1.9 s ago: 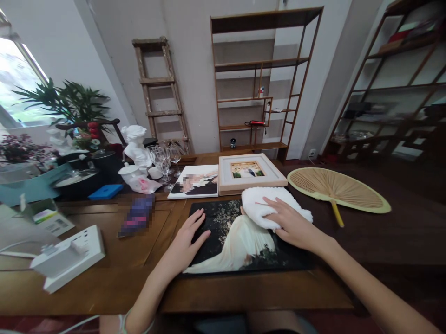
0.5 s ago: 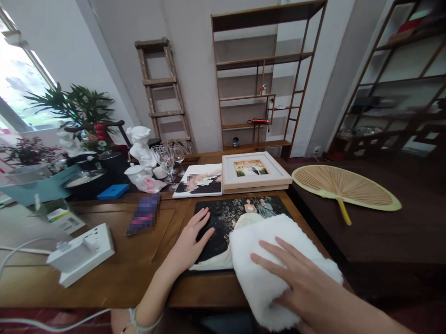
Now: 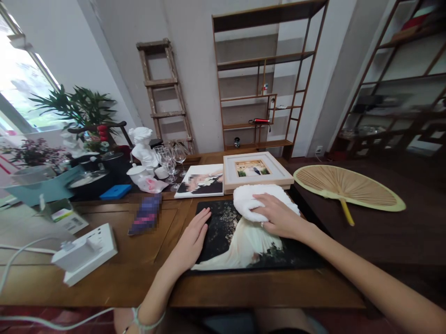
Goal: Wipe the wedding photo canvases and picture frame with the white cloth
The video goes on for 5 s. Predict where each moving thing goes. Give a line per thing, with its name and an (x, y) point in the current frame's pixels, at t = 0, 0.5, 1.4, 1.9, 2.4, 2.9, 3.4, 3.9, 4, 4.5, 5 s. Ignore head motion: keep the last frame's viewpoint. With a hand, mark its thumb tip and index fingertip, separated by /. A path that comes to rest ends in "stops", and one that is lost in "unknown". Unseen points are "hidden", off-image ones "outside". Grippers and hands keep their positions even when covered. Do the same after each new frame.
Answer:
white cloth: (263, 204) (261, 247) (253, 250) (240, 221) (240, 222) (223, 202) (287, 209) (286, 247) (282, 234) (277, 218) (267, 208)
right hand: (268, 224)/(249, 216) (273, 284)/(246, 273) (260, 288)/(233, 276) (239, 247)/(219, 239) (241, 244)/(221, 236) (209, 204)/(207, 205) (280, 209)/(267, 204) (311, 282)/(277, 276) (302, 261)/(272, 253) (292, 247)/(265, 241) (277, 227)/(257, 220)

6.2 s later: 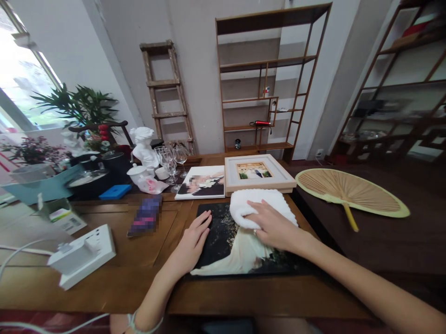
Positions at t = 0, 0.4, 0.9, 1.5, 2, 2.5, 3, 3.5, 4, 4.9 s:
white cloth: (261, 211) (250, 266) (246, 207) (236, 270) (262, 213) (251, 268) (241, 206) (258, 281) (220, 204) (261, 238)
left hand: (209, 229)/(216, 217) (208, 229)/(216, 218) (208, 228)/(215, 216) (205, 221)/(214, 216) (209, 229)/(217, 218) stops
right hand: (261, 231)/(242, 222) (255, 310)/(233, 300) (239, 223)/(227, 215) (242, 323)/(219, 313) (261, 225)/(246, 223) (254, 315)/(234, 304) (235, 218)/(223, 216) (249, 317)/(231, 309) (200, 203)/(203, 204) unknown

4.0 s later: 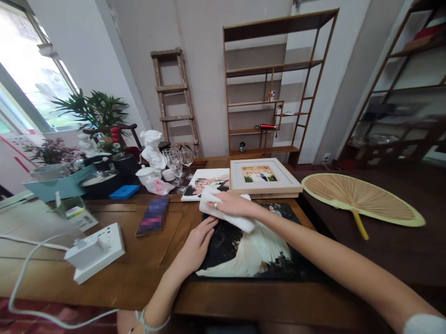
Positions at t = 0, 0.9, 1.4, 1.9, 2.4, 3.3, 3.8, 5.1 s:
white cloth: (226, 207) (268, 241) (304, 272) (282, 210) (306, 275) (293, 255) (268, 215) (264, 243)

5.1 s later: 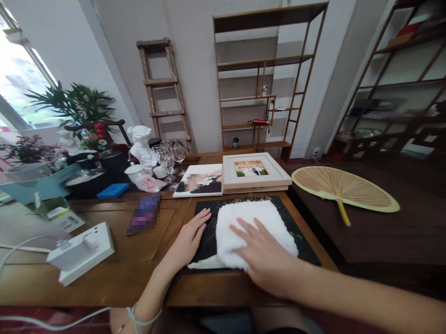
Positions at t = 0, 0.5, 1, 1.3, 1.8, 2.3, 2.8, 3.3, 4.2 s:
white cloth: (252, 234) (241, 217) (245, 246) (245, 252) (237, 229) (241, 260) (239, 209) (240, 206) (278, 209)
right hand: (245, 264)/(230, 256) (233, 240)/(219, 228) (232, 283)/(224, 272) (237, 296)/(220, 278) (230, 248)/(217, 237) (253, 302)/(222, 289) (222, 206)/(221, 209) (227, 207)/(224, 211) (285, 232)/(265, 228)

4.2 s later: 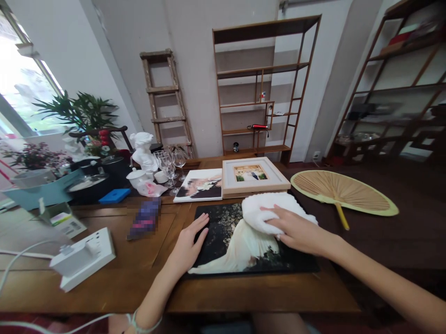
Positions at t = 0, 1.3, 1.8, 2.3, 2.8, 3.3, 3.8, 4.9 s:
white cloth: (275, 213) (279, 271) (256, 207) (263, 257) (251, 212) (250, 248) (241, 224) (231, 245)
left hand: (208, 229)/(212, 219) (208, 229)/(214, 219) (207, 229)/(212, 219) (207, 229)/(212, 219) (207, 229)/(211, 219) (206, 229)/(211, 219) (206, 229)/(212, 220) (200, 220)/(207, 213)
right hand: (282, 236)/(263, 232) (302, 313)/(271, 313) (258, 221)/(243, 221) (272, 299)/(246, 287) (249, 232)/(231, 225) (256, 285)/(230, 274) (239, 250)/(221, 243) (231, 280)/(209, 273)

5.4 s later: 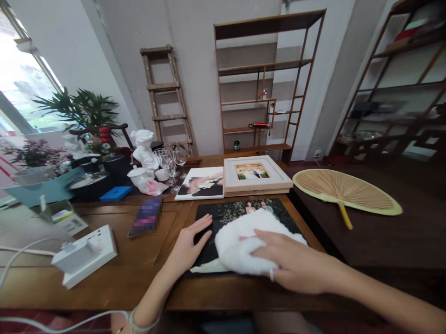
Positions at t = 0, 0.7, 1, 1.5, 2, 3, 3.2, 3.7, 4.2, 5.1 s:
white cloth: (256, 242) (227, 206) (277, 207) (281, 257) (271, 208) (280, 212) (289, 259) (272, 210) (273, 270) (261, 257)
right hand: (270, 269)/(246, 267) (211, 210)/(211, 212) (265, 209)/(258, 211) (311, 299)/(278, 292) (279, 227)/(260, 226) (288, 232)/(269, 226) (316, 296)/(274, 284) (277, 226)/(263, 226) (292, 315)/(260, 305) (271, 297)/(242, 285)

